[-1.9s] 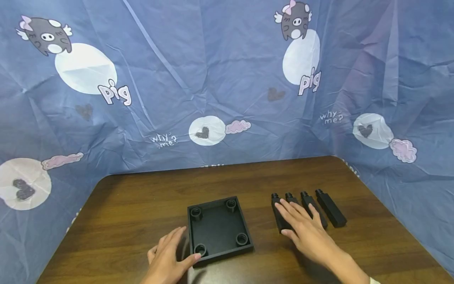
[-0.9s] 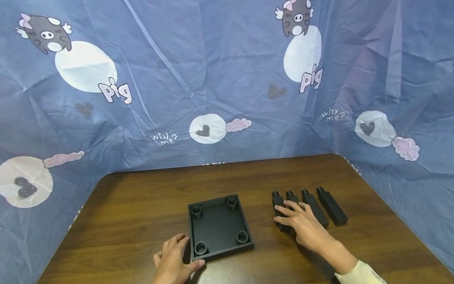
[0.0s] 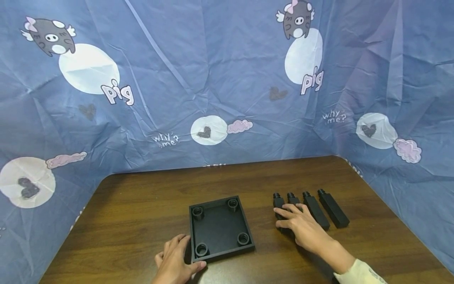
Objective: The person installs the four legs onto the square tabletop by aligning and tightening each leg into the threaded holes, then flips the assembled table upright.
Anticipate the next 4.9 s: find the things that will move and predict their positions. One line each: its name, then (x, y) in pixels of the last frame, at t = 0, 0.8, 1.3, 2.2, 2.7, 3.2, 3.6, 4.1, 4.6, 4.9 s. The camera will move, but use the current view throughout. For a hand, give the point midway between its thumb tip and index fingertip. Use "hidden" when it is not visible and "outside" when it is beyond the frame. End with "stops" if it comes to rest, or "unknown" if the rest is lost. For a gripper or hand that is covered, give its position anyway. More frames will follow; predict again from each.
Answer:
black square table leg: (281, 213) (282, 213) (279, 214) (279, 199) (275, 191) (261, 188) (253, 186) (242, 188) (224, 190) (215, 192)
right hand: (280, 222) (279, 221) (273, 209) (276, 191) (272, 182) (259, 178) (251, 176) (240, 177) (222, 178) (213, 180)

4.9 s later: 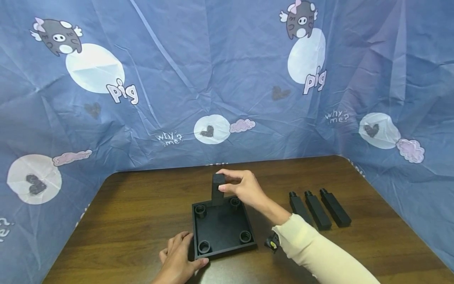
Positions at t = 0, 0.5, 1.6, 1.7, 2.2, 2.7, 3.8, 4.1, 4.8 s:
black square table leg: (218, 190) (207, 191) (198, 198) stops
right hand: (215, 179) (205, 180) (194, 187) stops

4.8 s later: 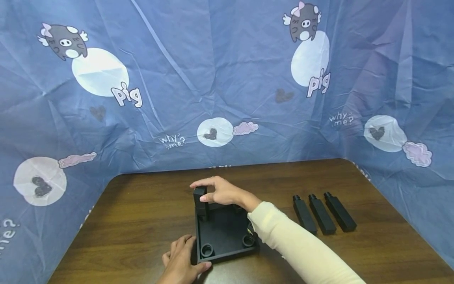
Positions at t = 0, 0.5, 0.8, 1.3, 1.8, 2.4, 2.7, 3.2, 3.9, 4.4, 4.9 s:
right hand: (195, 190) (194, 190) (195, 191) (198, 191) (197, 190) (197, 188) (197, 189) (197, 189) (204, 183) (230, 181) (251, 187)

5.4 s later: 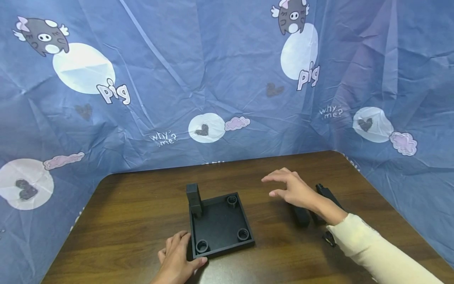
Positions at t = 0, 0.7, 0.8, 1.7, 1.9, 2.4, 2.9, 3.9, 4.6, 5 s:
black square table leg: (299, 212) (299, 212) (299, 212) (295, 210) (296, 209) (296, 208) (289, 207) (269, 186) (247, 182) (238, 183)
right hand: (261, 185) (282, 195) (285, 197) (296, 213) (296, 213) (296, 213) (286, 201) (274, 178) (253, 177) (241, 177)

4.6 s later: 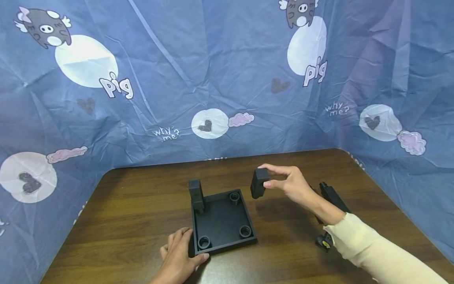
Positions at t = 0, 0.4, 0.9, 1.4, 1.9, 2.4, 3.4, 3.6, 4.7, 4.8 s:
black square table leg: (259, 183) (247, 183) (237, 186) stops
right hand: (256, 174) (245, 174) (235, 176) (233, 177) (232, 175) (231, 178) (229, 178) (228, 177) stops

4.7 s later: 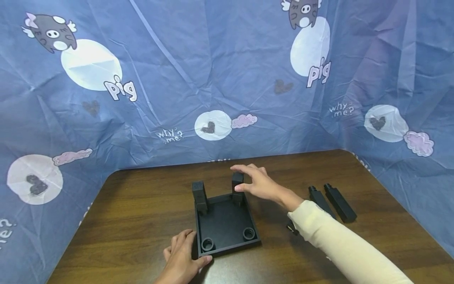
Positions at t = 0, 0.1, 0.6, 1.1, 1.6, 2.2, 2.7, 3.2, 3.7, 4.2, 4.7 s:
right hand: (231, 176) (231, 175) (234, 178) (232, 176) (233, 176) (234, 178) (234, 176) (237, 178) (234, 177) (235, 177) (246, 175)

